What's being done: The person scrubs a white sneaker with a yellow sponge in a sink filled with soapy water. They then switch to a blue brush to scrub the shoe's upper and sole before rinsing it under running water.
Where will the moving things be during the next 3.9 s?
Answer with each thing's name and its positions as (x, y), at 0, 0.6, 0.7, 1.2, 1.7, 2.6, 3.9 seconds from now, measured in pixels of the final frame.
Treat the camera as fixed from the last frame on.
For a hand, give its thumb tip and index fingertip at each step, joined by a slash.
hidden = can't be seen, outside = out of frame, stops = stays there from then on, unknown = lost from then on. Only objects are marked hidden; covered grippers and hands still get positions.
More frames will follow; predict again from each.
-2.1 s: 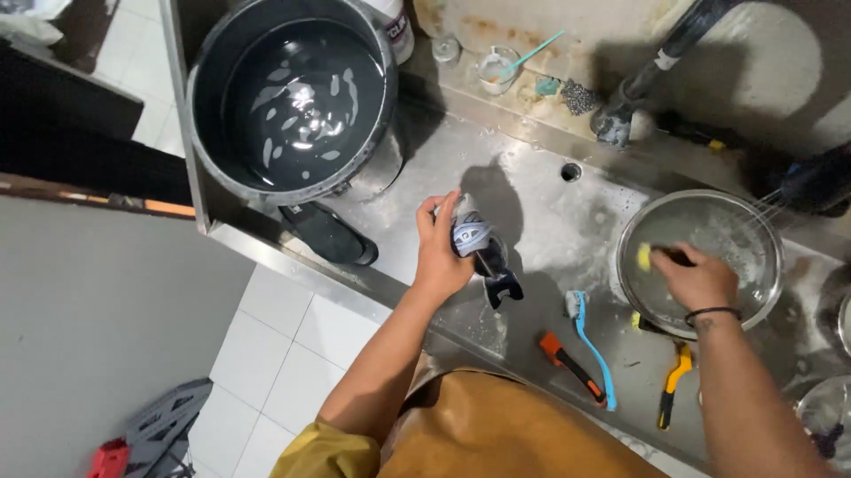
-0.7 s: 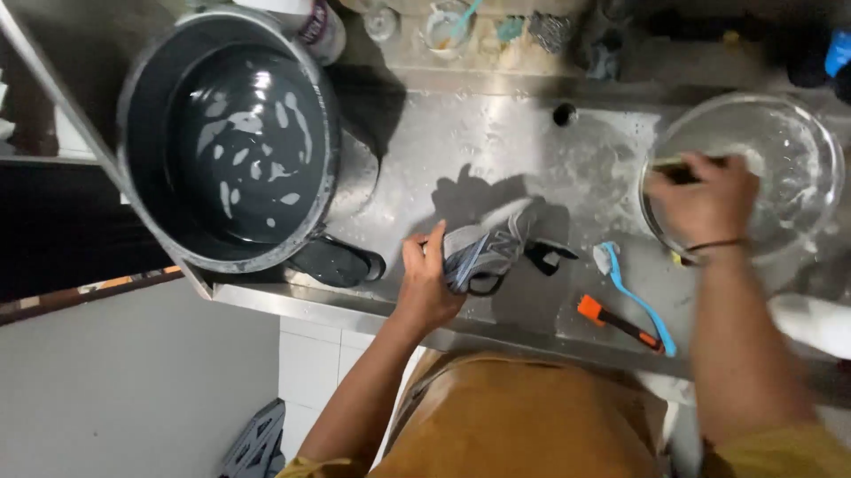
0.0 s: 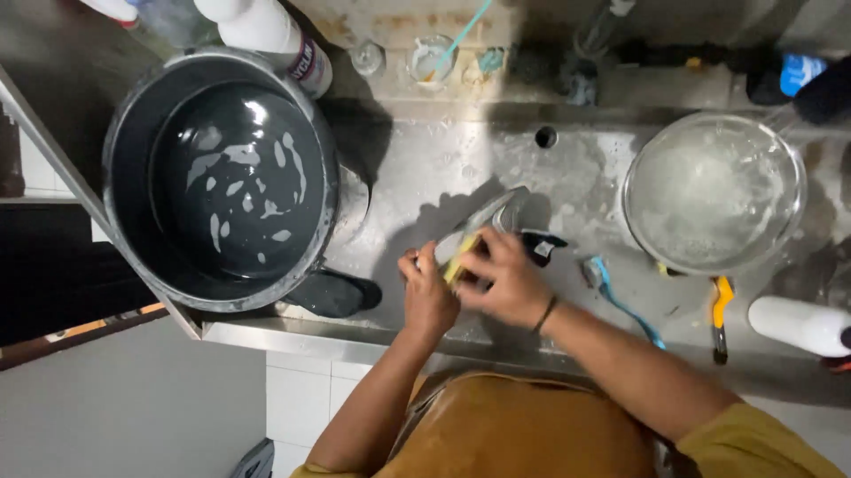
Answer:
grey and white sneaker: (481, 236) (472, 242) (472, 249) (497, 235) (495, 224) (500, 225) (499, 218)
wooden scrub brush with yellow bristles: (464, 259) (523, 187) (559, 174) (528, 246) (489, 269) (689, 186) (508, 256)
left hand: (458, 286)/(433, 243) (454, 294)/(417, 256) (454, 298)/(416, 257) (474, 311)/(482, 241) (458, 302)/(480, 239) (486, 235)/(475, 210) (479, 213)/(475, 196)
right hand: (467, 265)/(474, 240) (504, 210)/(514, 190) (554, 191)/(567, 175) (534, 256)/(539, 245) (480, 255)/(494, 257) (665, 200)/(684, 172) (504, 279)/(500, 257)

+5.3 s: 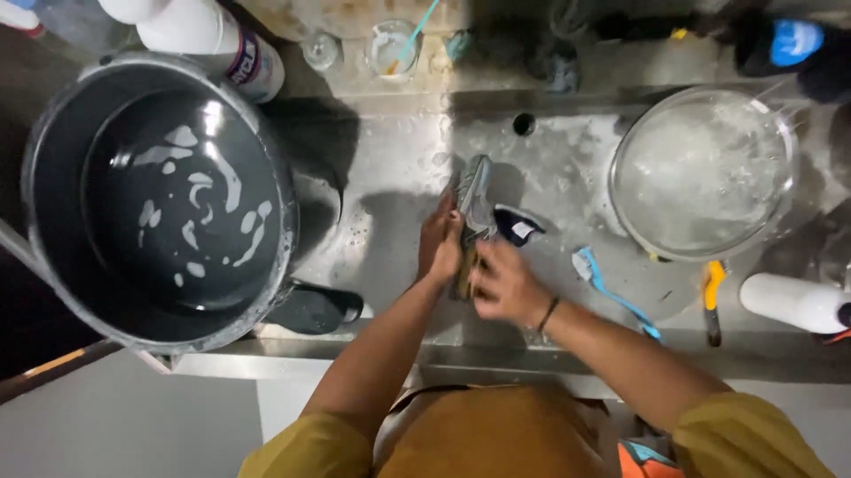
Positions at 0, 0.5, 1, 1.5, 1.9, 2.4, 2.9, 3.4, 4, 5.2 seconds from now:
grey and white sneaker: (473, 219) (477, 228) (474, 247) (464, 255) (487, 256) (457, 235) (440, 235) (452, 250) (460, 255) (442, 252)
wooden scrub brush with yellow bristles: (468, 267) (694, 163) (528, 158) (519, 195) (651, 164) (511, 178) (690, 185) (499, 176) (547, 235) (450, 254)
left hand: (460, 213)/(455, 187) (465, 214)/(453, 193) (456, 230)/(449, 221) (440, 232)/(438, 235) (466, 237)/(458, 226) (435, 230)/(436, 234) (437, 219)/(426, 201) (463, 250)/(441, 221) (477, 247)/(468, 214) (444, 294)/(415, 248)
right hand: (475, 290)/(476, 272) (658, 170)/(687, 147) (502, 188)/(515, 164) (505, 205)/(519, 181) (615, 174)/(636, 160) (482, 202)/(493, 191) (663, 185)/(680, 178) (472, 194)/(486, 175) (530, 244)/(547, 219) (468, 255)/(472, 244)

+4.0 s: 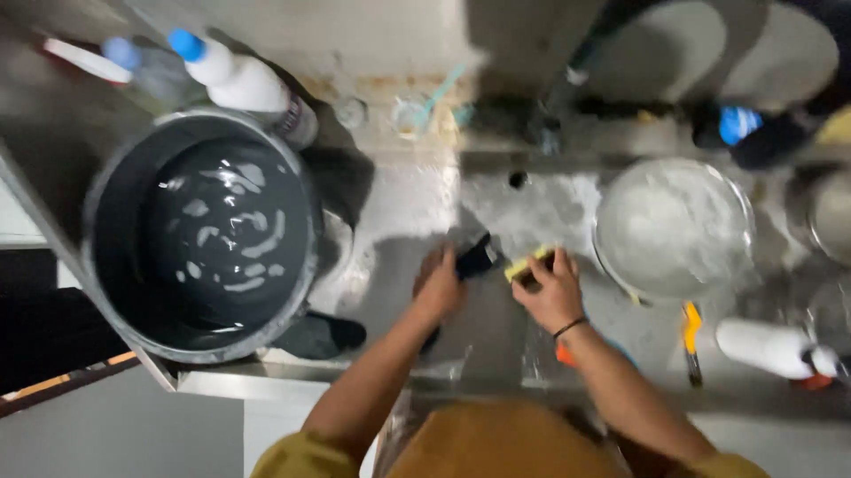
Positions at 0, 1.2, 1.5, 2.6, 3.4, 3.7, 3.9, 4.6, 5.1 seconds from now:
grey and white sneaker: (452, 281) (436, 278) (443, 282) (445, 276) (447, 265) (434, 280) (404, 291) (475, 293) (507, 294)
wooden scrub brush with yellow bristles: (529, 264) (450, 271) (476, 239) (482, 219) (531, 297) (549, 326) stops
small teal scouring pad: (461, 116) (461, 116) (461, 116) (461, 116) (461, 116) (461, 116) (454, 104) (629, 227) (527, 279)
left hand: (467, 274)/(460, 245) (437, 317)/(411, 275) (442, 306)/(421, 278) (435, 313)/(421, 270) (468, 277)/(441, 238) (448, 294)/(414, 246) (422, 296)/(374, 251) (489, 299)/(472, 268) (517, 296)/(503, 268)
right hand: (515, 275)/(530, 253) (460, 280)/(463, 270) (467, 260)/(473, 241) (468, 245)/(475, 220) (514, 327)/(517, 300) (469, 149)/(461, 140) (457, 114)/(454, 115) (624, 230)/(629, 213) (524, 273)/(513, 279)

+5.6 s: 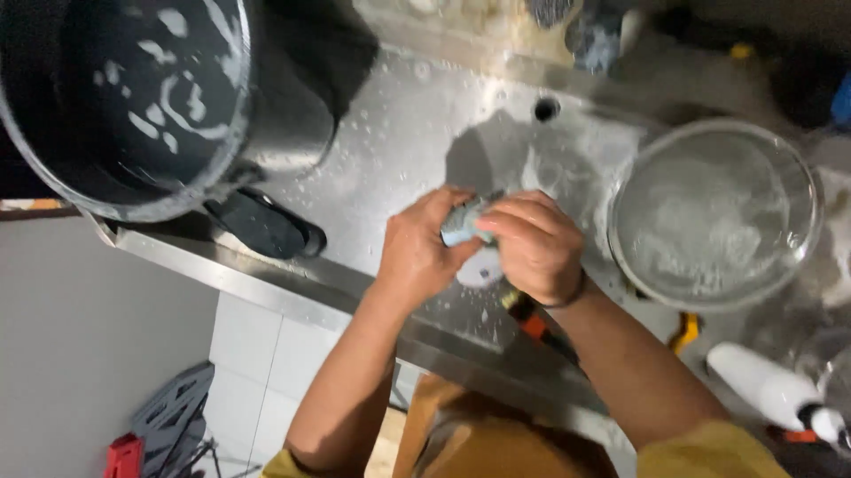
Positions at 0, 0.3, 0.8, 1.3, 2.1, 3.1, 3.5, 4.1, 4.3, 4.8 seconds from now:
grey and white sneaker: (475, 242) (473, 235) (463, 235) (430, 218) (422, 215) (422, 215) (422, 215) (422, 215) (421, 226) (438, 301)
small teal scouring pad: (484, 231) (486, 210) (468, 208) (548, 273) hidden (769, 276) (697, 218) (676, 208) (711, 230) (573, 238)
left hand: (481, 235)/(472, 194) (481, 227)/(468, 191) (467, 228)/(452, 186) (421, 200)/(398, 170) outside (533, 172)/(524, 169) (535, 124)/(538, 120) (460, 146)/(449, 126) (426, 155)/(386, 141) (473, 247)/(446, 200)
right hand: (492, 213)/(469, 221) (486, 202)/(474, 209) (474, 200)/(464, 202) (544, 273)/(546, 258) outside (723, 262)/(729, 247) (676, 218)/(679, 208) (661, 204)/(656, 189) (694, 223)/(697, 213) (582, 233)/(579, 216)

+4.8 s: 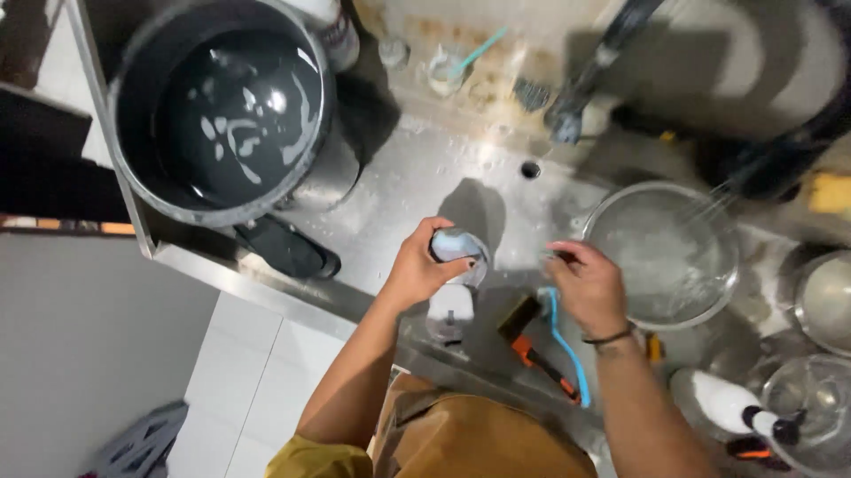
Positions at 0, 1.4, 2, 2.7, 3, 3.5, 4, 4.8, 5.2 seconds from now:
grey and white sneaker: (455, 279) (417, 327) (434, 359) (444, 368) (445, 370) (430, 357) (420, 359) (413, 367) (411, 371)
small teal scouring pad: (548, 256) (457, 284) (478, 274) (466, 284) (466, 288) (469, 280) hidden hidden (448, 276)
left hand: (472, 265)/(451, 229) (456, 294)/(445, 249) (465, 313)/(476, 263) (467, 299)/(471, 259) (464, 297)/(468, 259) (461, 302)/(466, 265) (454, 298)/(459, 250) (416, 252)/(444, 245) (426, 272)/(451, 266)
right hand: (556, 260)/(554, 246) (464, 279)/(460, 278) (482, 269)/(483, 269) (483, 286)/(469, 286) (476, 286)/(464, 290) (480, 274)/(469, 279) (615, 251)/(610, 246) (447, 284)/(439, 284) (461, 285)/(455, 282)

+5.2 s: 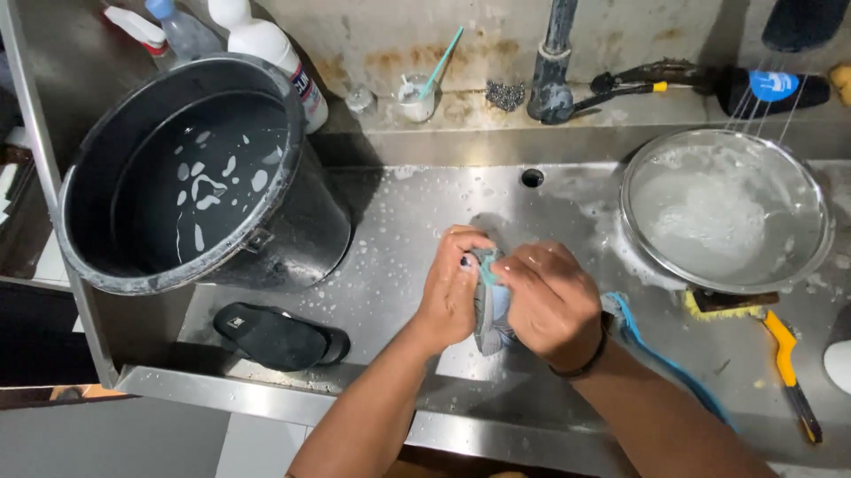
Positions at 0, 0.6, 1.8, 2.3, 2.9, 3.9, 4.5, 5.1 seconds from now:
grey and white sneaker: (491, 300) (483, 304) (480, 297) (468, 291) (483, 262) (470, 256) (457, 250) (476, 265)
small teal scouring pad: (489, 267) (482, 267) (473, 261) (550, 232) (610, 208) hidden hidden (613, 229)
left hand: (459, 259)/(489, 252) (440, 247)/(473, 243) (437, 240)/(467, 242) (453, 249)/(443, 224) (424, 239)/(416, 228) (416, 227)/(408, 215) (399, 221)/(394, 217) (413, 227)/(412, 208)
right hand: (511, 271)/(501, 274) (502, 267)/(485, 263) (488, 249)/(469, 254) (491, 288)/(474, 284) (629, 209)/(619, 199) (526, 264)/(509, 268) (513, 268)/(495, 269) (633, 236)/(628, 239)

